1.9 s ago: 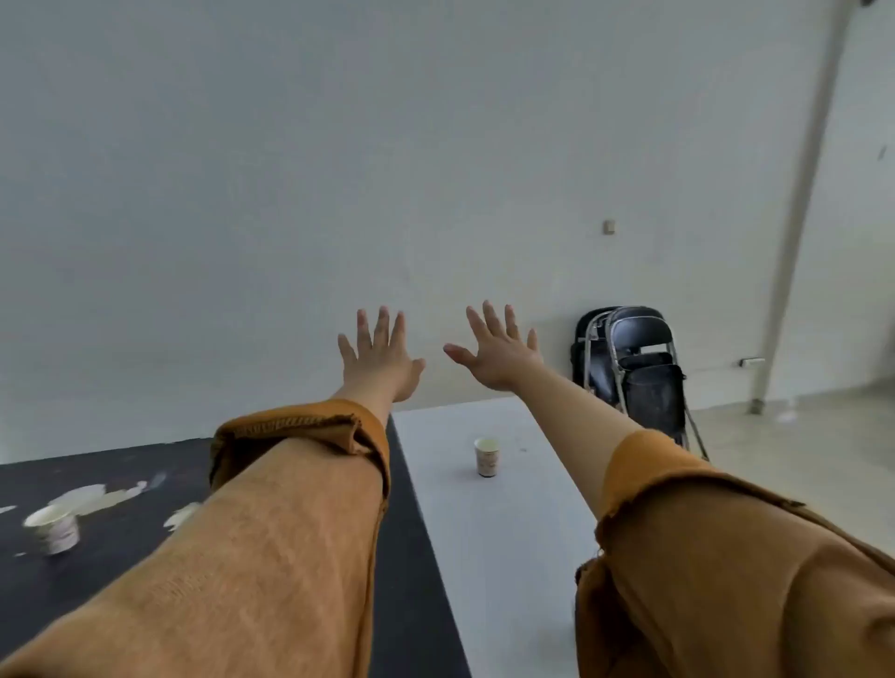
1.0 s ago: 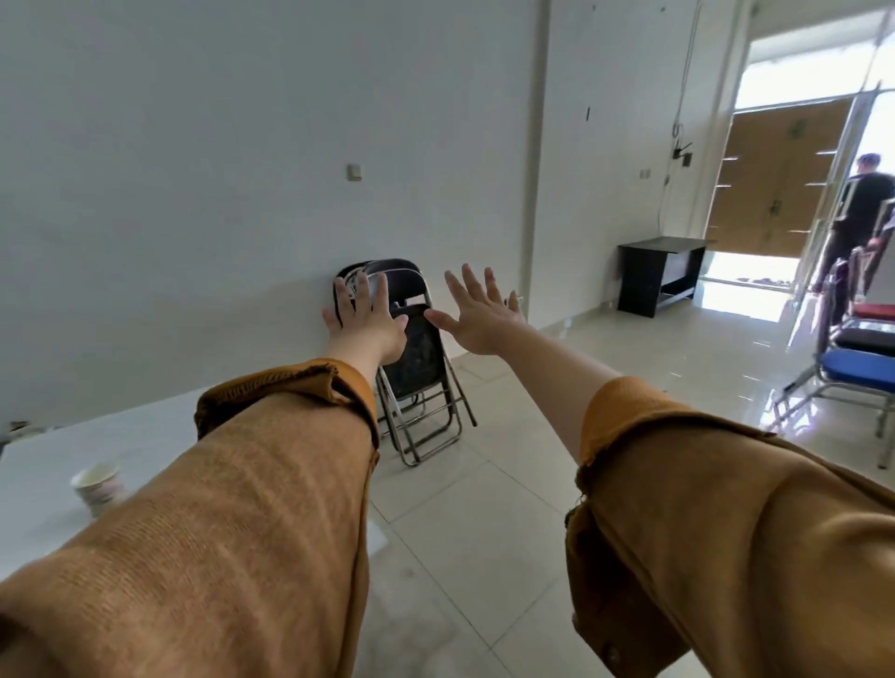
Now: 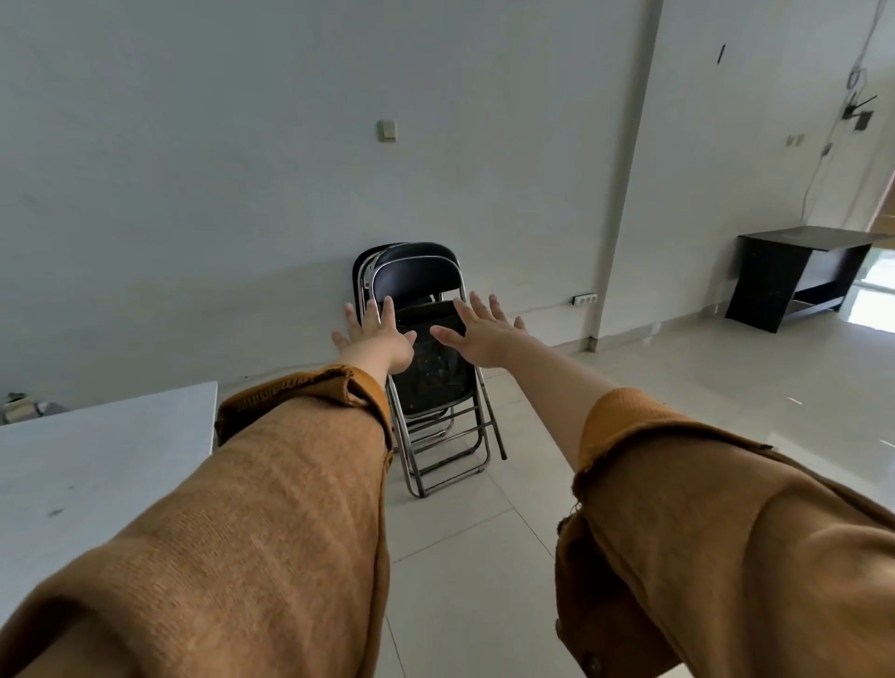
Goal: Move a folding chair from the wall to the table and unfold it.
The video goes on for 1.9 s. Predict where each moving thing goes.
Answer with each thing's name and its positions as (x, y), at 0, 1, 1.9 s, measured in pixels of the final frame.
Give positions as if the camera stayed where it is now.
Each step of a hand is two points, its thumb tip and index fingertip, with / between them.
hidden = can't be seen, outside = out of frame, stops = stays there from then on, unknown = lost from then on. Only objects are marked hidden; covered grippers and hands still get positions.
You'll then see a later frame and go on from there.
left hand: (409, 332)/(386, 296) (454, 271)/(437, 260) (433, 270)/(417, 270)
right hand: (433, 328)/(456, 295) (463, 265)/(466, 254) (437, 255)/(430, 250)

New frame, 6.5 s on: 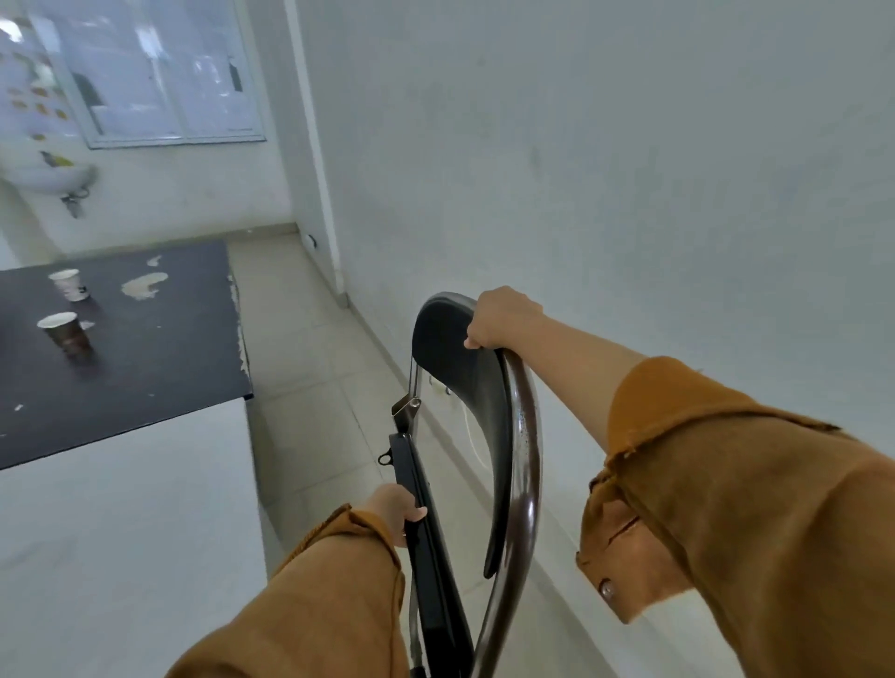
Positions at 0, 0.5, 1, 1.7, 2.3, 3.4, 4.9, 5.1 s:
black folding chair with chrome frame: (436, 524) (421, 386) (369, 321) (326, 262) (309, 250) (301, 249) (286, 259) (286, 261)
left hand: (420, 515)/(414, 519) (405, 390)/(403, 395) (362, 325)/(358, 326) (320, 270)/(318, 272) (306, 265)/(307, 264) (306, 281)/(289, 270) (292, 276)/(293, 281) (296, 279)/(290, 278)
right hand: (467, 336)/(481, 324) (416, 249)/(422, 241) (371, 220)/(379, 214) (322, 185)/(325, 183) (309, 193)/(311, 192) (300, 203)/(305, 183) (293, 258)/(305, 240) (296, 261)/(306, 243)

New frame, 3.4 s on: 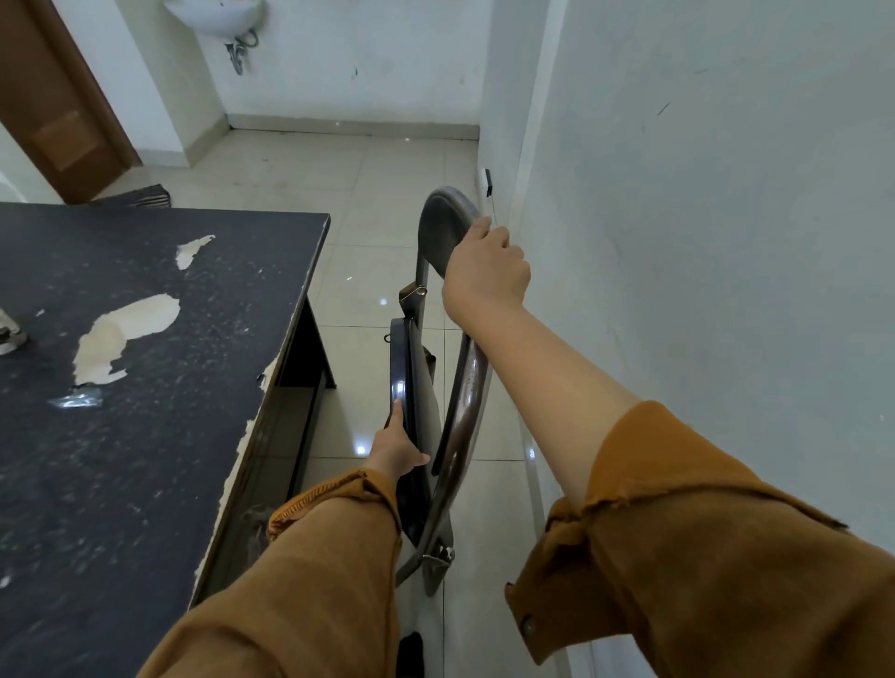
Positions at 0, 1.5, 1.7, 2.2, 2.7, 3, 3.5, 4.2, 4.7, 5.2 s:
black folding chair with chrome frame: (424, 398) (387, 404) (387, 406) (391, 407) (394, 432) (397, 440) (406, 453) (393, 462) (423, 471) (436, 482)
left hand: (416, 454)/(392, 396) (381, 457)/(387, 442) (388, 464)/(381, 434) (400, 487)/(368, 435) (385, 493)/(351, 437) (368, 496)/(330, 448) (358, 503)/(319, 461) (335, 507)/(296, 477) (365, 521)/(331, 492) (364, 544)/(335, 514)
right hand: (458, 285)/(498, 213) (381, 467)/(433, 424) (388, 474)/(433, 428) (394, 500)/(407, 465) (407, 498)/(415, 468) (424, 495)/(434, 472) (456, 500)/(464, 481) (429, 519)/(454, 504) (470, 524)/(500, 506) (454, 547)/(473, 530)

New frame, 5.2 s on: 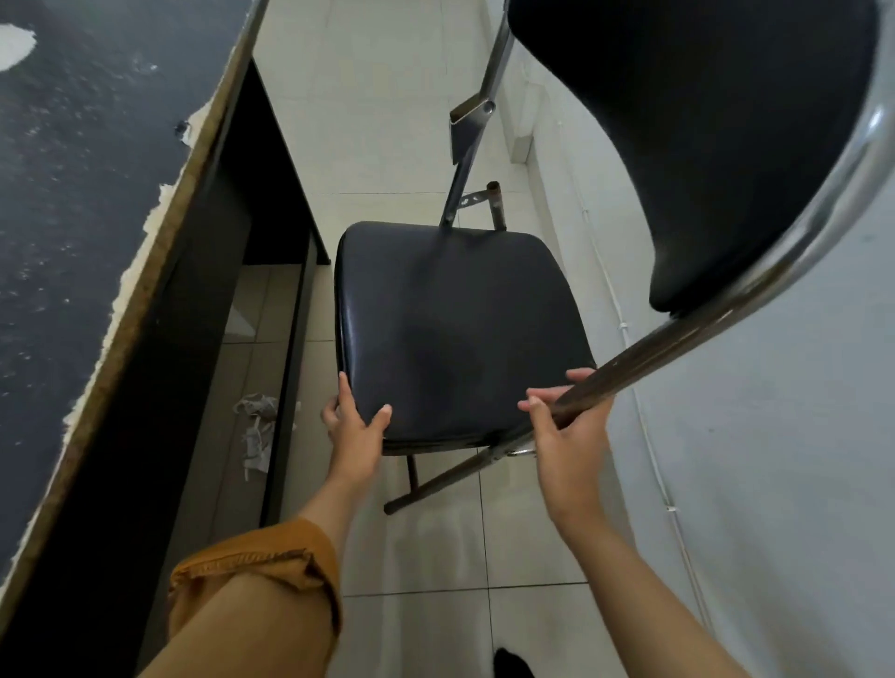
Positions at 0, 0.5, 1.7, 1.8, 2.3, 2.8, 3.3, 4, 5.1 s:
black folding chair with chrome frame: (482, 324) (482, 326) (532, 341) (532, 341) (532, 341) (543, 331) (533, 327) (469, 263) (460, 261)
left hand: (388, 406)/(343, 371) (409, 400)/(396, 354) (483, 327)/(465, 278) (532, 285)/(503, 232) (865, 192)/(762, 179) outside/(857, 144) outside/(837, 136) (725, 132)/(670, 29) (686, 142)/(638, 59)
right hand: (533, 393)/(565, 364) (436, 402)/(448, 371) (529, 290)/(538, 240) (590, 225)/(598, 172) (770, 82)/(779, 18) (773, 89)/outside (762, 49)/(792, 43) outside (639, 36)/outside

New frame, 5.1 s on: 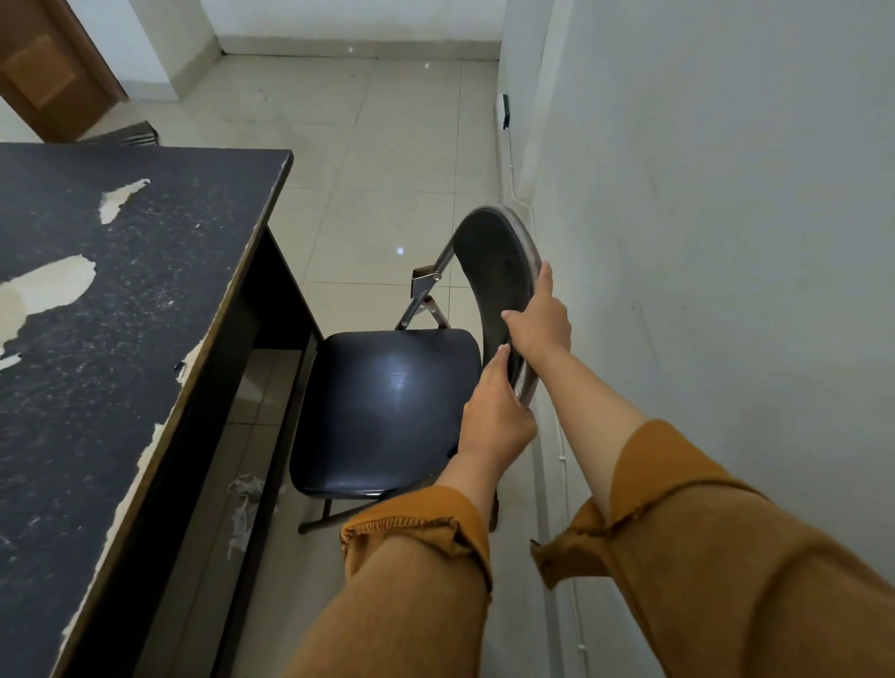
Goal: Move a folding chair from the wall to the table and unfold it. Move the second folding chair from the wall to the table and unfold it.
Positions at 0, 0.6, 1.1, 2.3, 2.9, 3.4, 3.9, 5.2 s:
left hand: (531, 407)/(503, 339) (442, 452)/(429, 374) outside unknown
right hand: (513, 310)/(551, 260) (502, 374)/(532, 326) outside unknown

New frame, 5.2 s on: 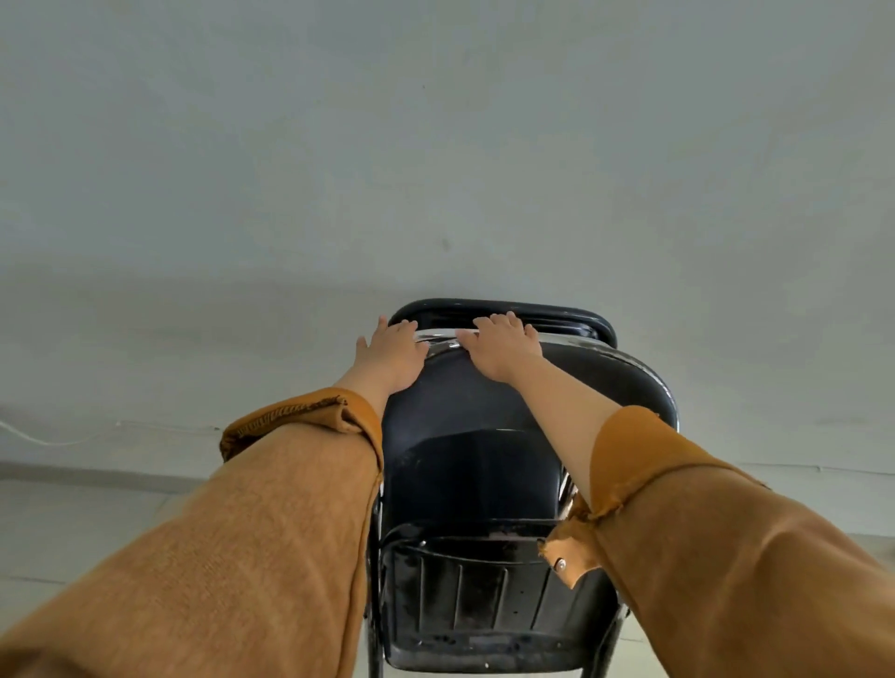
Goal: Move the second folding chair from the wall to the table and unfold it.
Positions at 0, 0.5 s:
left hand: (425, 338)/(413, 318) (460, 352)/(441, 330)
right hand: (464, 332)/(480, 321) (484, 356)/(497, 319)

